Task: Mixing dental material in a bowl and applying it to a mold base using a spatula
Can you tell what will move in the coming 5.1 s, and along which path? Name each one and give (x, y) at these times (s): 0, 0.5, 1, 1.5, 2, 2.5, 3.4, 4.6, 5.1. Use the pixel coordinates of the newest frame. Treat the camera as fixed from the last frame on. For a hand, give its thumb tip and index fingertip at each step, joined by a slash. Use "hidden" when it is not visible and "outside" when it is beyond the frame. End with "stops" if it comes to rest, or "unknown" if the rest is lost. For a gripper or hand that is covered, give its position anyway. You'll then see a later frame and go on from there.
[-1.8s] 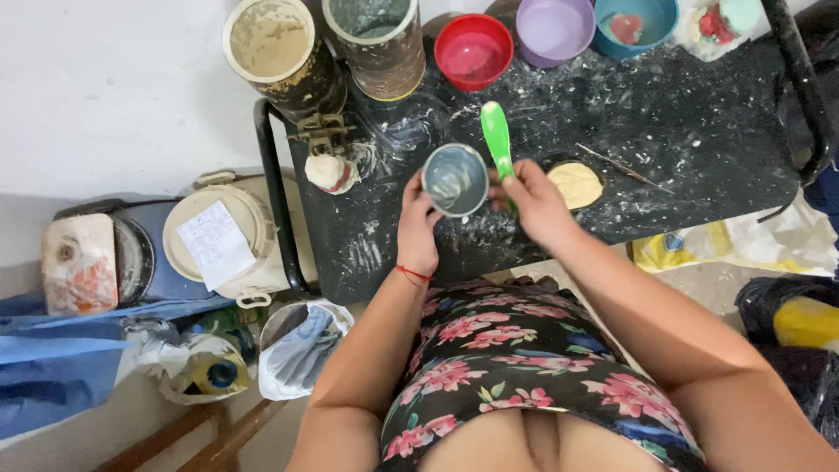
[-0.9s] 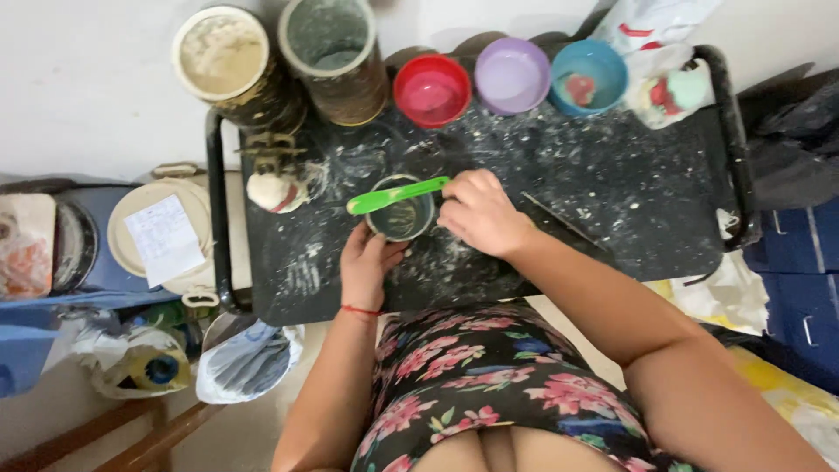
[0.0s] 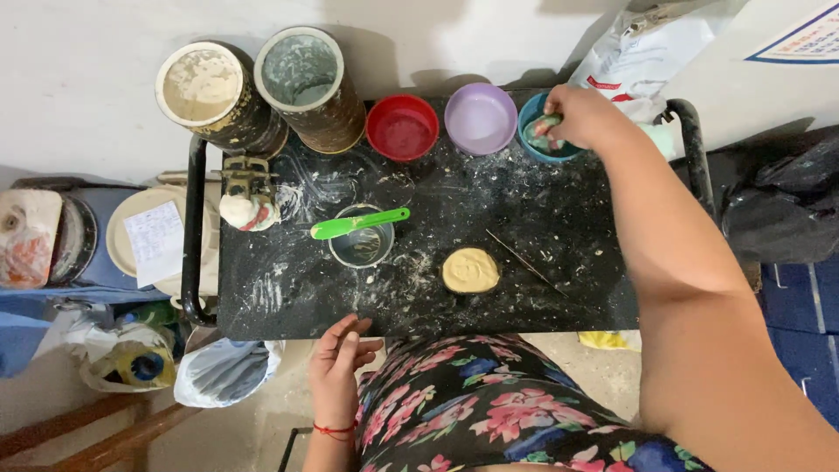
green dental cast with pink wax: (544, 130) (545, 134) (552, 122) (567, 101) (573, 111) (710, 386) (571, 423) (470, 269) (456, 287)
round mold base with yellow plaster: (471, 270) (471, 270) (471, 270) (471, 270) (471, 270) (471, 270) (471, 270) (469, 273) (455, 292)
left hand: (352, 334)/(356, 320) (356, 331)/(361, 318) (352, 328)/(357, 316) (354, 336)/(358, 323) (339, 371)/(343, 357) (309, 411)/(320, 395) (388, 389)/(399, 373) (456, 300)/(447, 235) (445, 325)/(438, 278)
right hand: (560, 143)/(549, 118) (550, 129)/(543, 119) (562, 123)/(554, 97) (577, 112)/(570, 80) (574, 110)/(581, 98) (697, 382)/(739, 390) (570, 426)/(589, 424) (501, 278)/(500, 260) (476, 290)/(476, 278)

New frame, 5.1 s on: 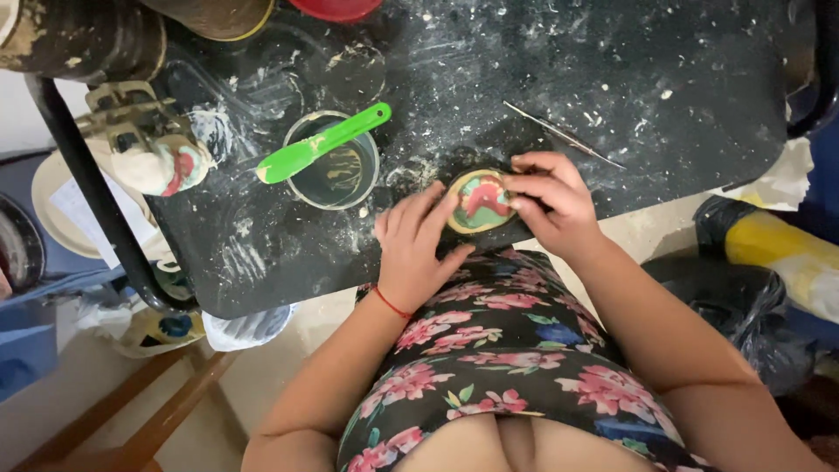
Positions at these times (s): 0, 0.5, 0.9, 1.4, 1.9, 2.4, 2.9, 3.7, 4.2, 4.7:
thin metal wax knife: (564, 135) (564, 135) (564, 135) (562, 134) (566, 149) (566, 152) (552, 154) (517, 146) (518, 152) (542, 187)
left hand: (475, 246)/(455, 193) (472, 235)/(465, 199) (479, 240)/(464, 201) (488, 253)/(469, 198) (505, 250)/(491, 200) (511, 259)/(509, 215) (507, 258)/(507, 216) (506, 255)/(506, 209) (495, 253)/(502, 207) (504, 256)/(498, 205)
right hand: (511, 198)/(507, 180) (505, 202)/(498, 181) (503, 202)/(497, 180) (563, 145)/(575, 117) (573, 155)/(568, 141) (563, 156)/(560, 143) (560, 156)/(548, 147) (523, 149)/(518, 142) (526, 147)/(511, 151) (549, 190)/(544, 187)

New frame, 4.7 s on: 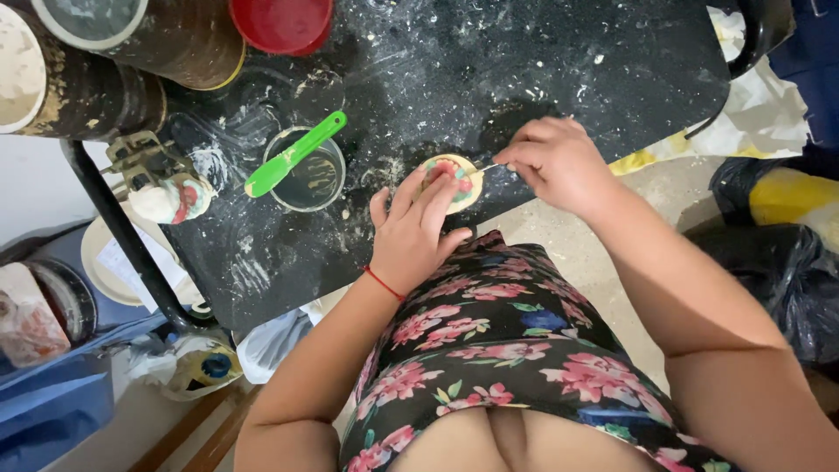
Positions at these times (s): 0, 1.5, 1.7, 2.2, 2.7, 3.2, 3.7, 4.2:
green dental cast with pink wax: (450, 181) (443, 186) (443, 186) (429, 184) stops
round mold base with yellow plaster: (450, 184) (450, 184) (450, 184) (430, 185) stops
thin metal wax knife: (501, 163) hidden (530, 173) (474, 147) (479, 148) (491, 172) (500, 221) (362, 205)
left hand: (475, 230)/(455, 182) (358, 199)/(293, 116) (417, 250)/(390, 173) (443, 313)/(395, 191) (407, 271)/(391, 211) (399, 277)/(391, 221) (394, 287)/(388, 230) (359, 222)/(279, 117)
right hand: (509, 165)/(503, 163) (424, 176)/(425, 192) (532, 176)/(518, 187) (465, 137)/(457, 141) (488, 151)/(474, 137) (502, 171)/(487, 163) (499, 219)/(495, 210) (375, 212)/(364, 191)

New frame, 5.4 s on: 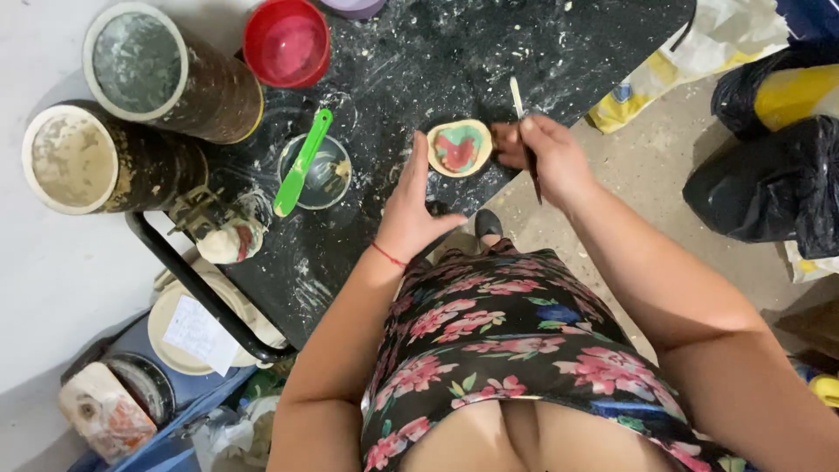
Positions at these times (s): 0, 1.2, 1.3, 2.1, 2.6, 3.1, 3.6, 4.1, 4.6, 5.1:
thin metal wax knife: (526, 138) (497, 143) (496, 141) (500, 125) (511, 121) (517, 140) (507, 184) (512, 166) (518, 146) (500, 166)
left hand: (466, 222)/(419, 132) (451, 171)/(411, 130) (450, 169)/(409, 130) (452, 170)/(411, 129) (453, 165)/(447, 149) (453, 164)/(448, 151) (441, 180)/(430, 154) (352, 169)/(283, 125) (416, 209)/(380, 161) (444, 234)/(437, 213)
right hand: (524, 118)/(512, 136) (470, 153)/(472, 134) (471, 152)/(472, 134) (475, 149)/(479, 126) (511, 122)/(502, 114) (519, 137)/(510, 132) (508, 182)/(499, 177) (370, 177)/(366, 164) (514, 154)/(514, 145) (500, 171)/(500, 164)

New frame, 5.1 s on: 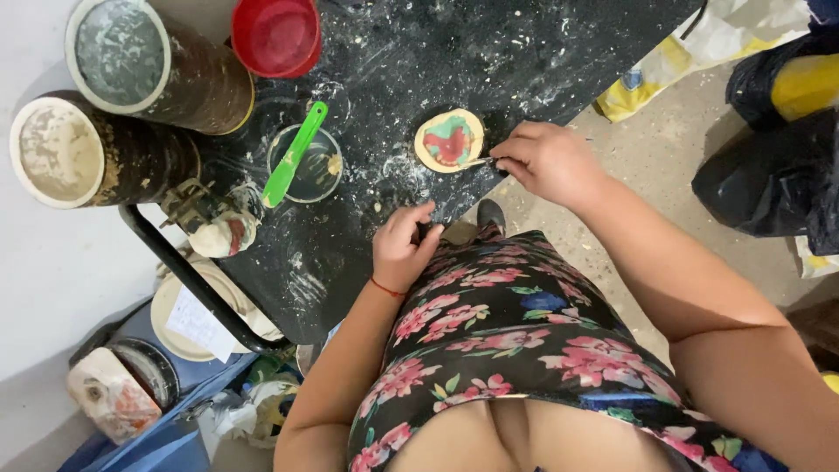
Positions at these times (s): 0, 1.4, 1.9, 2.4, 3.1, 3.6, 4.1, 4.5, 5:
thin metal wax knife: (498, 159) (508, 112) (507, 105) (507, 98) (508, 146) (351, 165) (538, 102) (497, 126) (491, 135)
left hand: (440, 228)/(433, 206) (434, 225)/(432, 210) (433, 225)/(431, 211) (434, 225)/(433, 213) (404, 227)/(400, 212) (351, 175)/(277, 111) (438, 199)/(420, 169) (458, 201)/(449, 168) (456, 198)/(449, 166)
right hand: (499, 164)/(498, 156) (507, 116)/(498, 112) (507, 108)/(497, 102) (506, 104)/(500, 95) (507, 154)/(503, 144) (378, 178)/(368, 167) (516, 121)/(523, 112) (471, 146)/(475, 124) (464, 152)/(467, 128)

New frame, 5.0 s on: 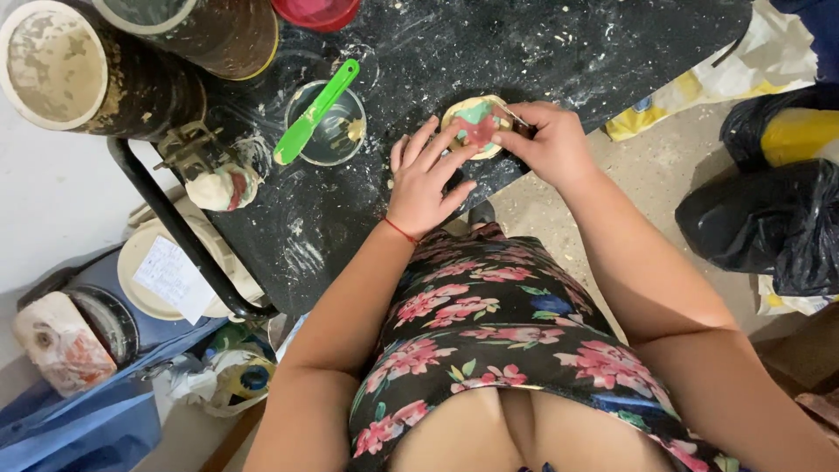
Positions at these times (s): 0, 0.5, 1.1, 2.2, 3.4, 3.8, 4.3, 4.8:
thin metal wax knife: (523, 123) (520, 122) (518, 124) (542, 135) (380, 129) (531, 152) (514, 159) (354, 110)
left hand: (476, 182)/(476, 149) (475, 179)/(476, 148) (476, 179)/(478, 146) (479, 187)/(484, 150) (371, 136)/(317, 60) (436, 203)/(425, 154) (443, 220)/(443, 194) (365, 158)/(307, 79)
right hand: (492, 137)/(499, 113) (493, 138)/(499, 112) (493, 136)/(496, 109) (537, 132)/(532, 125) (415, 141)/(404, 134) (527, 169)/(525, 150) (517, 165)/(516, 157) (405, 111)/(385, 115)

